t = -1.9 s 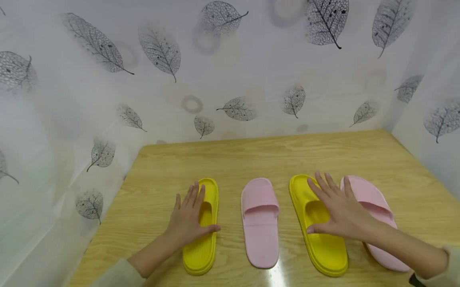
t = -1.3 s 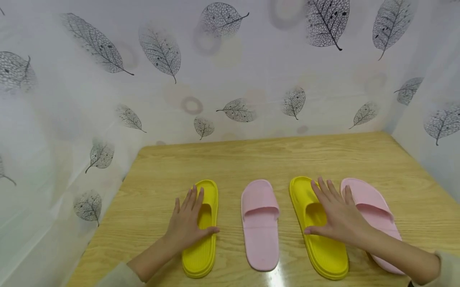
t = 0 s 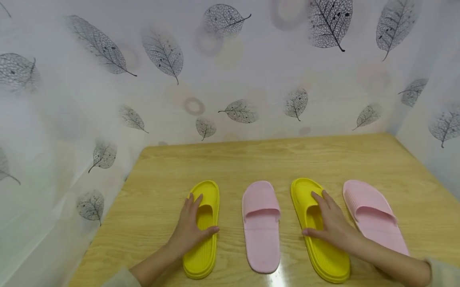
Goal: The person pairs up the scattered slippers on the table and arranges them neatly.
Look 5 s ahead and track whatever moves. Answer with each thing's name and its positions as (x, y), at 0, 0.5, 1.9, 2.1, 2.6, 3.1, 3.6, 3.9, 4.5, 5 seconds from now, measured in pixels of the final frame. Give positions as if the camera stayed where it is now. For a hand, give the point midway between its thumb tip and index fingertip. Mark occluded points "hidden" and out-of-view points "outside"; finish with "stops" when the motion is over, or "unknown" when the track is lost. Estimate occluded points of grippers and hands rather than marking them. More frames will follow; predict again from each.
yellow slipper: (202, 229) (202, 229) (207, 223) (208, 222) (209, 220) (210, 218) (211, 216) (211, 215) (212, 211) (213, 210)
yellow slipper: (321, 230) (319, 229) (317, 224) (317, 223) (315, 220) (313, 218) (312, 216) (311, 214) (310, 212) (308, 208)

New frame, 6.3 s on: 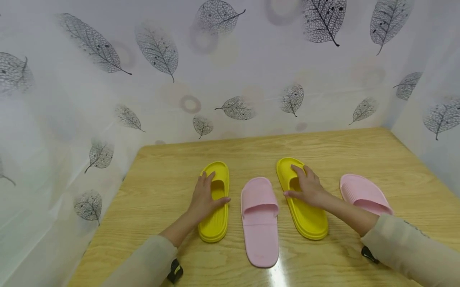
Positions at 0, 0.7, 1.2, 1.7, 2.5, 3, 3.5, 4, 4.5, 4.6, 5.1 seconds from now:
yellow slipper: (215, 202) (216, 199) (217, 197) (218, 195) (220, 192) (221, 190) stops
yellow slipper: (302, 198) (301, 196) (300, 195) (298, 193) (296, 189) (295, 188) stops

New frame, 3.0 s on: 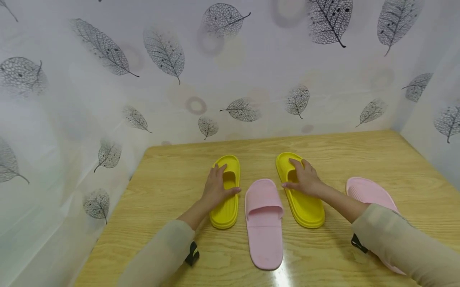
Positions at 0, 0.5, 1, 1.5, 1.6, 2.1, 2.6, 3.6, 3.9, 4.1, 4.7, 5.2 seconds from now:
right hand: (286, 172) (287, 171) (286, 171) (286, 170) (287, 169) (291, 172) (295, 183) (302, 213) (304, 216) (305, 218) (306, 217) (303, 215)

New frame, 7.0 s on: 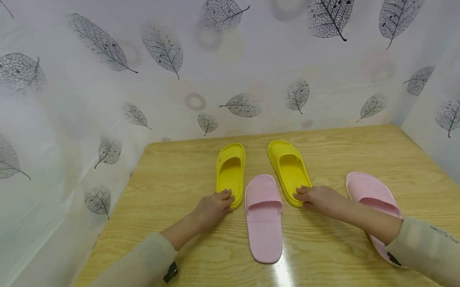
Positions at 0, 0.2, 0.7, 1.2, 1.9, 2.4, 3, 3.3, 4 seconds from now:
yellow slipper: (231, 175) (231, 176) (231, 174) (232, 173) (233, 171) (233, 169) (235, 167) stops
yellow slipper: (290, 173) (289, 172) (288, 171) (287, 171) (285, 167) (283, 165) (281, 163) (280, 162) (278, 160)
left hand: (234, 204) (234, 204) (235, 202) (235, 201) (236, 198) (237, 196) (238, 193) (238, 192) (239, 189)
right hand: (299, 203) (298, 202) (298, 200) (297, 198) (294, 195) (292, 192) (290, 189) (289, 188) (287, 185)

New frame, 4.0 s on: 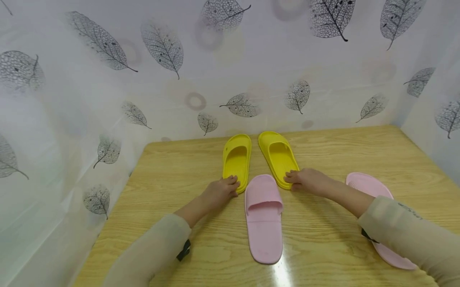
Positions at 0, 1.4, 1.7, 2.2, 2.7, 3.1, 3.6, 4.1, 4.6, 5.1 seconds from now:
left hand: (239, 189) (241, 185) (242, 184) (245, 183) stops
right hand: (288, 185) (284, 182) (284, 182) (284, 182) (282, 182) (280, 182) (276, 183) (274, 184) stops

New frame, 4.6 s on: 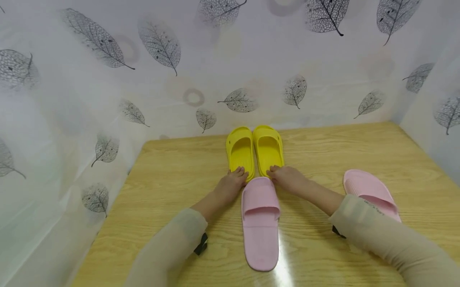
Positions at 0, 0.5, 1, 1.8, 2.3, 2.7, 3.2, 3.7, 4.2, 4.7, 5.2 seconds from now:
left hand: (247, 178) (246, 179) (251, 177) (257, 190) (257, 194) (262, 196) (268, 193) (275, 194) unknown
right hand: (270, 179) (269, 177) (271, 173) (287, 175) (301, 176) (316, 178) (333, 178) (349, 177) (355, 184) (357, 191) (356, 192)

